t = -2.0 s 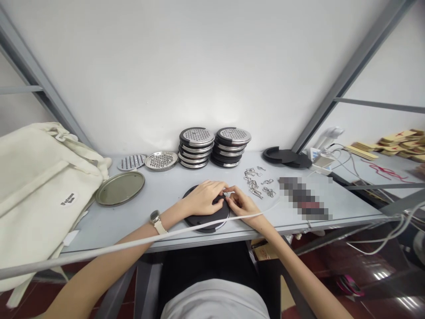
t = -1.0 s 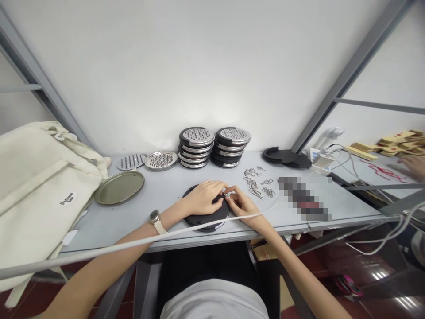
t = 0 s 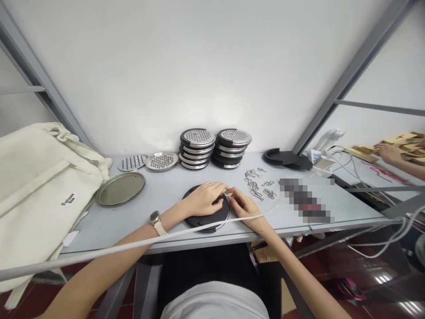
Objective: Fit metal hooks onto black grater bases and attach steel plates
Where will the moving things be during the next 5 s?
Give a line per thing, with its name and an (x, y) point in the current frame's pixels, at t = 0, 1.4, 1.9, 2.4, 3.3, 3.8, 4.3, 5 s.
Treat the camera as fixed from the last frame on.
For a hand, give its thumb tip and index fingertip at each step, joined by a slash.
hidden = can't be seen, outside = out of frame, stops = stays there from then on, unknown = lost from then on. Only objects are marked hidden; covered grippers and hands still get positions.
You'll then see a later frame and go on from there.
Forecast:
black round grater base: (207, 209) (206, 211) (207, 211) (203, 207) (199, 193) (199, 194) (198, 194) (191, 186)
small metal hook: (226, 195) (228, 197) (227, 197) (223, 193) (214, 181) (214, 180) (212, 180) (207, 172)
left hand: (222, 199)/(228, 195) (223, 202)/(229, 196) (223, 202)/(228, 193) (221, 197)/(212, 195) (211, 188)/(209, 183) (211, 185)/(207, 183) (210, 184)/(205, 183) (204, 177)/(200, 174)
right hand: (229, 198)/(226, 197) (227, 201)/(226, 199) (227, 200)/(225, 197) (223, 196)/(220, 194) (217, 181)/(215, 187) (216, 179)/(212, 181) (214, 179)/(212, 181) (209, 174)/(204, 172)

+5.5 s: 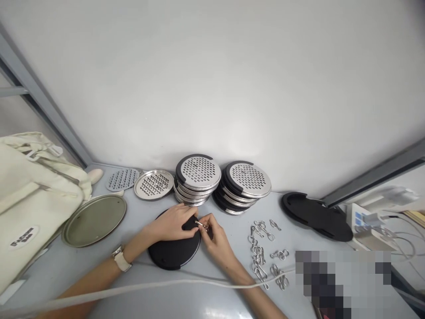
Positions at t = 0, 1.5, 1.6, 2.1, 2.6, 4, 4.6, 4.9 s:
left hand: (195, 227)/(195, 221) (197, 227)/(202, 221) stops
right hand: (201, 225)/(200, 226) (202, 225)/(201, 228) (201, 225)/(201, 227) (202, 225)/(203, 228) (201, 227)/(203, 233) stops

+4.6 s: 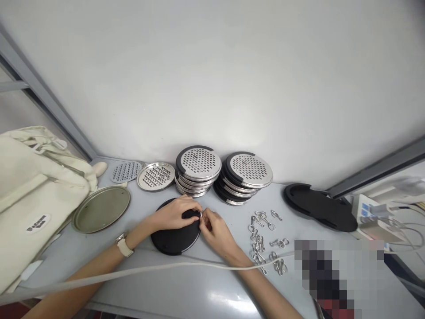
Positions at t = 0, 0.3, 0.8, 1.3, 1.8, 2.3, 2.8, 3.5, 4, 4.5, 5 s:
left hand: (197, 217)/(202, 213) (197, 218)/(202, 214) (197, 218)/(203, 213) (196, 218)/(203, 213) (196, 217)/(199, 214) (196, 218)/(199, 215) (196, 218)/(201, 213) (195, 218)/(200, 214) (195, 218)/(199, 213) (195, 219)/(200, 215) (195, 222)/(197, 221)
right hand: (202, 219)/(202, 223) (202, 219)/(202, 223) (202, 221)/(203, 225) (202, 218)/(203, 224) (202, 218)/(203, 224) (203, 219)/(202, 226) (202, 221)/(202, 228) (202, 221)/(202, 228) (202, 220)/(201, 226) (201, 221)/(201, 228) (200, 223)/(203, 232)

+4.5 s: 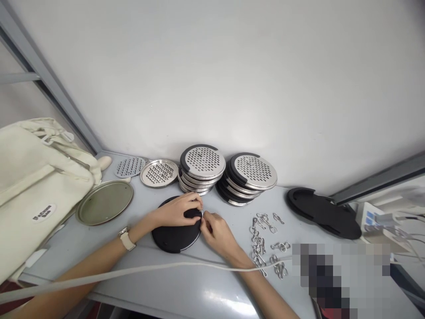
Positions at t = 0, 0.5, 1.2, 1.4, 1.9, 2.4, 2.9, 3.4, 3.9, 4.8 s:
right hand: (203, 220)/(203, 226) (202, 222)/(205, 231) (203, 216)/(203, 227) (203, 216)/(202, 226) (203, 219)/(204, 228) (201, 223)/(205, 236) (202, 219)/(203, 230) (202, 220)/(202, 225) (202, 219)/(204, 230) (203, 220)/(205, 227)

